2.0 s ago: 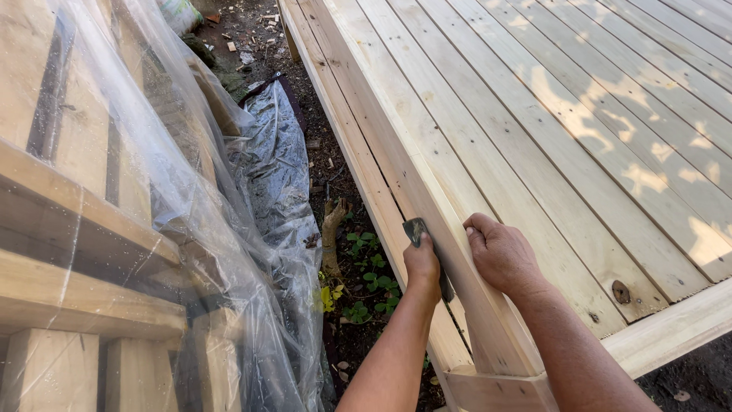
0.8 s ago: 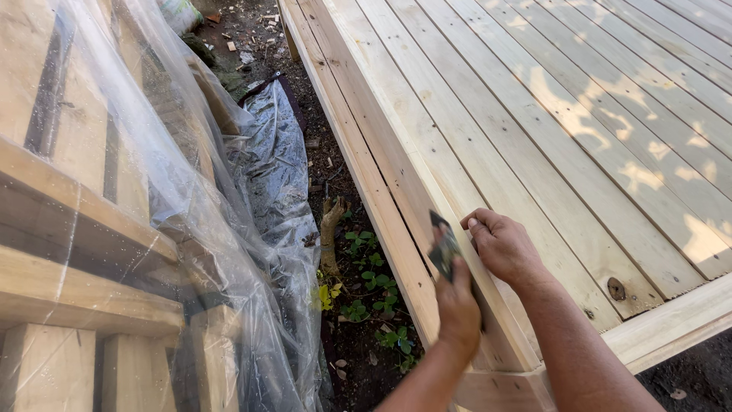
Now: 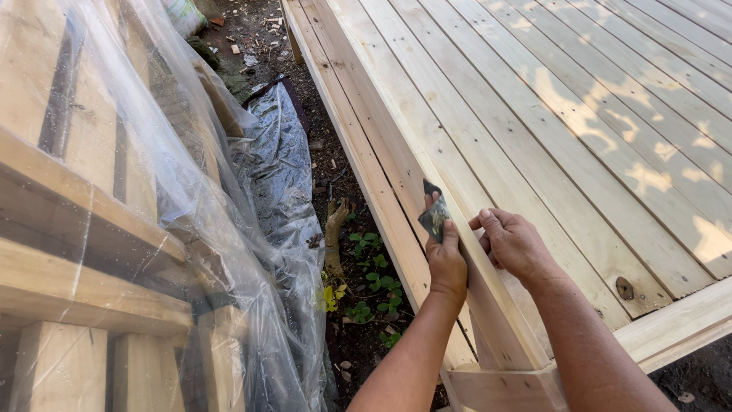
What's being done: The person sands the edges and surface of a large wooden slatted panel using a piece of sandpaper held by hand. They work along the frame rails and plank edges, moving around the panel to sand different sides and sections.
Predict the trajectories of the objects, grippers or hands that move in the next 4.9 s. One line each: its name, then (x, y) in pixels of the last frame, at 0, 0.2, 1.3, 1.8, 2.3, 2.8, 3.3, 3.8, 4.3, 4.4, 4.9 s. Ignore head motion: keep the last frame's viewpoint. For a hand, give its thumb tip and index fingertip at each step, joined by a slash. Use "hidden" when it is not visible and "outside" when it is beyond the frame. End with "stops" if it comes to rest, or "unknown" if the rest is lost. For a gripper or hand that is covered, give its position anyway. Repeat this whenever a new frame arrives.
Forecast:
dark gray sandpaper sheet: (436, 215) (482, 283) (466, 252) (454, 226) (436, 210) (423, 202) (412, 183) (410, 174) (423, 222) (422, 215) (439, 240)
left hand: (448, 219)/(439, 196) (497, 296)/(478, 257) (476, 258)/(456, 227) (465, 235)/(450, 207) (447, 214)/(429, 194) (431, 202)/(423, 187) (416, 180)/(411, 172) (419, 176)/(413, 169) (428, 210)/(437, 209) (428, 210)/(440, 209) (447, 235)/(444, 223)
right hand: (486, 211)/(472, 230) (490, 206)/(472, 229) (480, 206)/(473, 239) (484, 200)/(477, 228) (470, 203)/(470, 224) (436, 169)/(439, 175) (428, 144)/(428, 144) (431, 142)/(430, 142) (425, 144)/(425, 144) (427, 143)/(427, 144) (434, 145)/(432, 146)

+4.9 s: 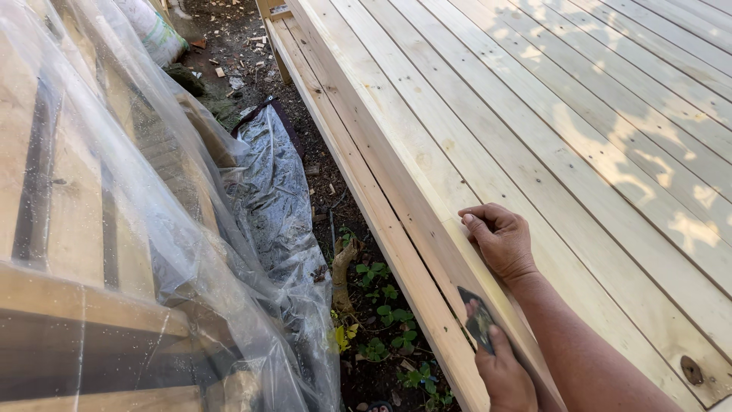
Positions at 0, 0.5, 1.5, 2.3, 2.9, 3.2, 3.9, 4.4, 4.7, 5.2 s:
dark gray sandpaper sheet: (478, 320) (479, 321) (508, 326) (451, 278) (515, 384) (525, 391) (465, 308) (472, 309) (504, 353) (526, 381)
left hand: (488, 317)/(480, 296) (488, 328)/(500, 321) (522, 331)/(484, 302) (464, 293)/(459, 272) (531, 401)/(510, 365) (540, 405)/(525, 372) (482, 316)/(465, 291) (493, 322)/(480, 299) (519, 354)/(508, 334) (537, 389)/(526, 362)
right hand: (465, 217)/(462, 216) (486, 257)/(473, 248) (505, 240)/(481, 227) (509, 243)/(479, 239) (517, 266)/(486, 265) (519, 275)/(491, 273) (510, 294)/(491, 287) (513, 286)/(494, 278) (513, 281)/(495, 274) (514, 279)/(494, 274)

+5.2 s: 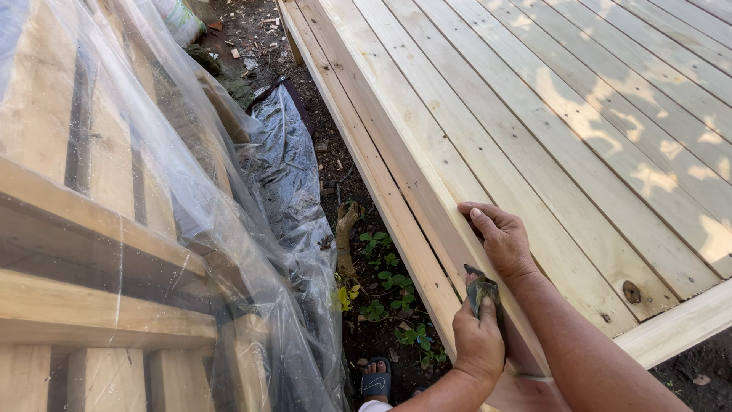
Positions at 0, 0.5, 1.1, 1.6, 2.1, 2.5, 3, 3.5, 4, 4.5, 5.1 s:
dark gray sandpaper sheet: (483, 295) (432, 297) (430, 263) (420, 282) (443, 302) (454, 265) (454, 262) (456, 266) (461, 277) (450, 261) (482, 278)
left hand: (489, 298)/(485, 283) (439, 260)/(443, 259) (414, 304)/(442, 269) (401, 254)/(433, 265) (451, 320)/(460, 310) (471, 286)/(463, 275) (472, 285)/(479, 277) (472, 290)/(479, 288) (475, 301)/(483, 299) (466, 279)/(473, 273) (498, 305)/(487, 283)
right hand: (473, 208)/(460, 207) (452, 254)/(438, 233) (460, 230)/(450, 223) (442, 251)/(444, 254) (494, 228)/(495, 208) (494, 231)/(485, 219) (488, 229)/(478, 220) (488, 229)/(479, 222) (486, 230)/(477, 225) (486, 230)/(478, 223) (490, 226)/(479, 223)

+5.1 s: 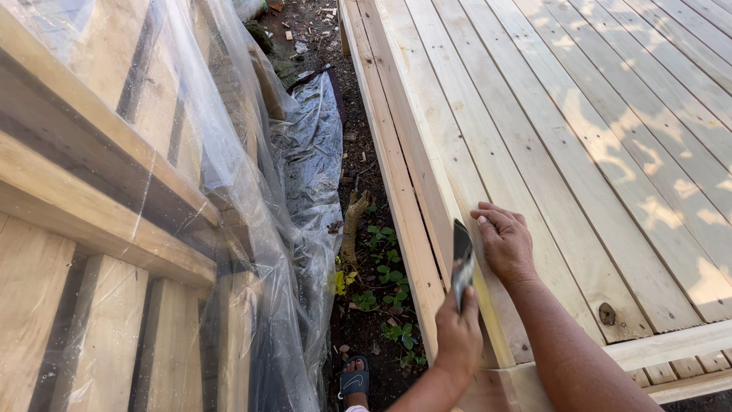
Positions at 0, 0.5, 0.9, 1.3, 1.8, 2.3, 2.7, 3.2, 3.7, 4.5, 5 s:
dark gray sandpaper sheet: (462, 263) (510, 343) (500, 287) (454, 171) (429, 120) (418, 94) (424, 100) (417, 73) (422, 95) (428, 114) (421, 95)
left hand: (470, 289)/(467, 270) (489, 364)/(511, 327) (484, 300)/(500, 276) (451, 191)/(462, 172) (424, 140)/(435, 117) (415, 112)/(425, 91) (415, 113)/(429, 94) (414, 86)/(423, 69) (419, 110)/(426, 89) (413, 124)/(432, 108) (410, 98)/(425, 86)
right hand: (482, 218)/(473, 215) (572, 210)/(542, 203) (571, 214)/(541, 207) (542, 202)/(520, 206) (497, 149)/(481, 153) (489, 132)/(471, 139) (490, 120)/(473, 128) (487, 95)/(469, 103) (494, 85)/(472, 95) (492, 66)/(484, 67) (473, 82)/(472, 68)

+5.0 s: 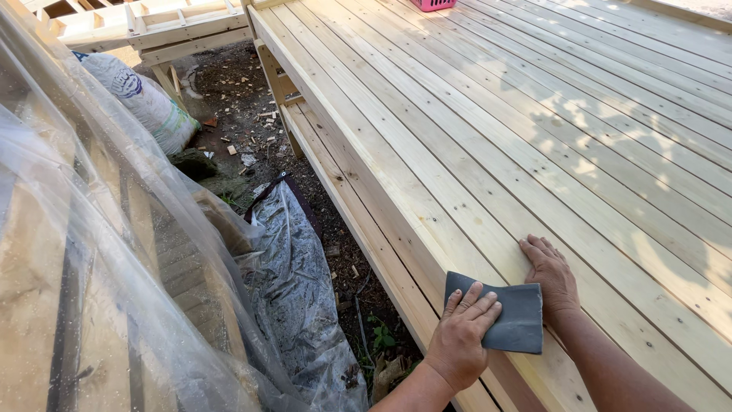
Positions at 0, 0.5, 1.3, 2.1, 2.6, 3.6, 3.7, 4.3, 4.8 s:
dark gray sandpaper sheet: (495, 314) (482, 294) (426, 220) (443, 237) (462, 259) (464, 251) (477, 269) (558, 372) outside
left hand: (483, 320)/(495, 298) (470, 312)/(487, 289) (423, 236)/(427, 212) (438, 251)/(445, 229) (458, 271)/(463, 249) (455, 261)/(462, 252) (464, 277)/(472, 277) (546, 383)/(540, 383) outside
right hand: (534, 262)/(522, 241) (535, 256)/(523, 233) (534, 255)/(520, 236) (538, 252)/(525, 234) (539, 254)/(527, 237) (562, 253)/(546, 242) (570, 257)/(553, 246) (666, 340)/(644, 322) (708, 383)/(678, 359)

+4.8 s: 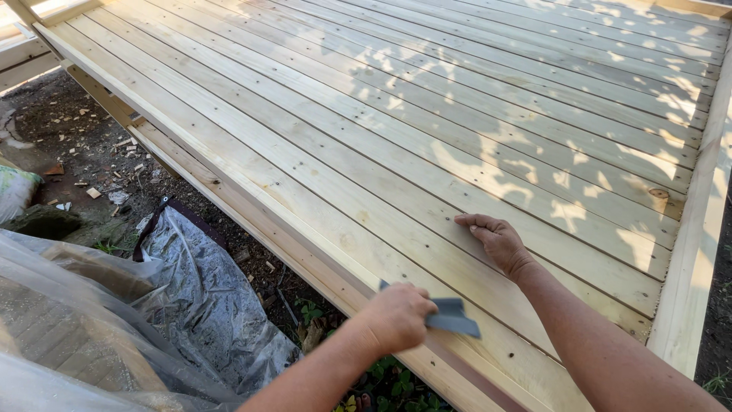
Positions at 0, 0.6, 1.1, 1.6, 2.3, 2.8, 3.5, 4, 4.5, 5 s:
dark gray sandpaper sheet: (435, 312) (325, 234) (294, 229) (294, 238) (332, 267) (342, 277) (316, 266) (333, 283) (334, 278) (302, 252)
left hand: (416, 319)/(423, 325) (332, 255)/(329, 230) (309, 244)/(291, 232) (306, 242)/(298, 235) (340, 265)/(325, 260) (347, 278)/(351, 271) (315, 261)/(336, 252) (335, 278)/(354, 273) (339, 277)/(355, 268) (305, 250)/(320, 242)
right hand: (472, 230)/(456, 222) (445, 234)/(429, 222) (392, 225)/(379, 217) (351, 226)/(340, 209) (340, 220)/(331, 202) stops

